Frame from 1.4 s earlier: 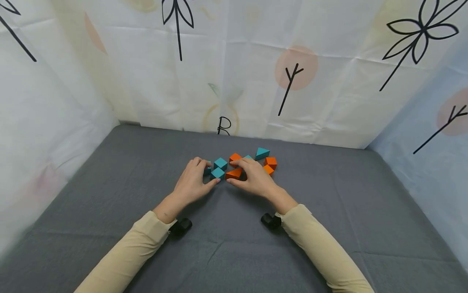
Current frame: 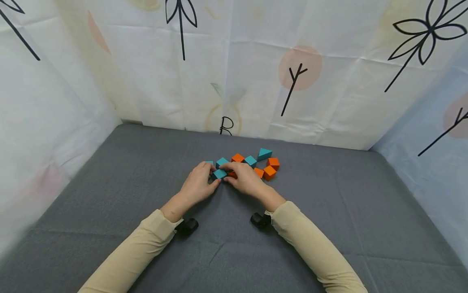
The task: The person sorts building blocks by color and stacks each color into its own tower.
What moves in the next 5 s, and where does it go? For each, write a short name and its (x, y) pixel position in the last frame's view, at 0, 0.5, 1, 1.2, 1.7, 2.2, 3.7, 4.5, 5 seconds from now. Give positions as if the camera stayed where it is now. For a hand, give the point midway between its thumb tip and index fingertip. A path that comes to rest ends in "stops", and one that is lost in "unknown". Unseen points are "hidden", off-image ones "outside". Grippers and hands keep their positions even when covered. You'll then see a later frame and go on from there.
teal cube: (220, 174) (219, 175) (213, 175) (208, 178) (198, 180) (192, 181) stops
teal cube: (210, 163) (210, 163) (210, 163) (210, 163) (210, 163) (210, 163) (210, 163) (204, 170) (205, 174)
left hand: (217, 178) (215, 177) (208, 176) (203, 179) (192, 182) (186, 182) stops
right hand: (220, 174) (220, 176) (214, 176) (210, 178) (199, 182) (193, 183) (204, 168) (204, 170) (205, 174)

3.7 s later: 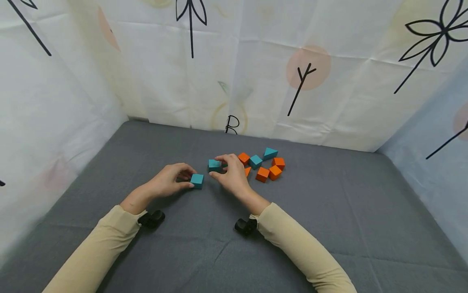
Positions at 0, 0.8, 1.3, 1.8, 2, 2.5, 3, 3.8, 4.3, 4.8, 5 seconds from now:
teal cube: (214, 165) (212, 169) (212, 172) (213, 180) (212, 181) (208, 182) stops
right hand: (210, 167) (210, 169) (211, 172) (211, 179) (211, 181) (207, 182) (205, 182) (217, 168) (221, 162) (225, 164) (225, 165)

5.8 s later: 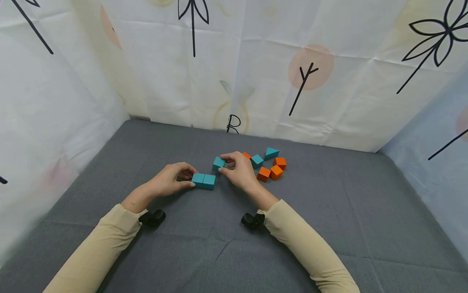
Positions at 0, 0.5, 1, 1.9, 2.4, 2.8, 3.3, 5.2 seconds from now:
teal cube: (219, 164) (207, 167) (199, 173) stops
right hand: (218, 163) (207, 167) (198, 172) (197, 174) (211, 170) (226, 163) (240, 158) (254, 162)

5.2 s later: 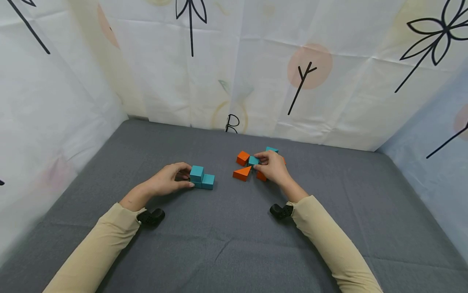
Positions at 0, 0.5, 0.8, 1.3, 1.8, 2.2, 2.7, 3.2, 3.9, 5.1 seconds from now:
teal cube: (254, 161) (254, 158) (253, 156) (241, 161) (228, 168) (219, 173) (217, 174) (209, 175) stops
right hand: (253, 162) (254, 157) (253, 155) (240, 161) (227, 168) (219, 173) (216, 174) (209, 174) (207, 174) (238, 165)

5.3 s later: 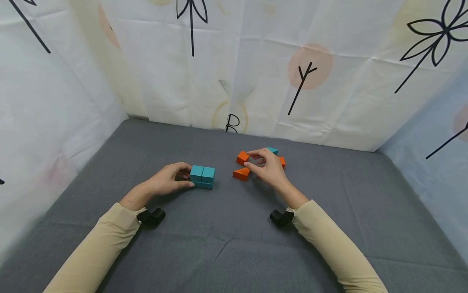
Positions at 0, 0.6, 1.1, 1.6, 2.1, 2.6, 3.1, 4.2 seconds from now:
teal triangular block: (273, 151) (273, 151) (273, 151) (272, 151) (271, 151) (271, 152) (269, 152) (263, 152)
right hand: (245, 159) (259, 152) (264, 149) (266, 149) (266, 149) (266, 152) (263, 151) (259, 150)

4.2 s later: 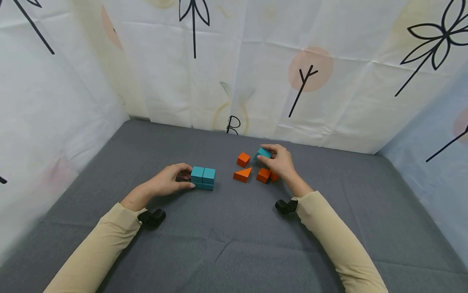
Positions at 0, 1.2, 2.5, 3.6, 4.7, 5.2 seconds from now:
teal triangular block: (264, 154) (242, 158) (216, 166) (203, 170) stops
left hand: (193, 180) (192, 180) (192, 180) (193, 180) (198, 178) (204, 166)
right hand: (259, 151) (241, 158) (215, 166) (200, 169) (206, 173) (222, 172)

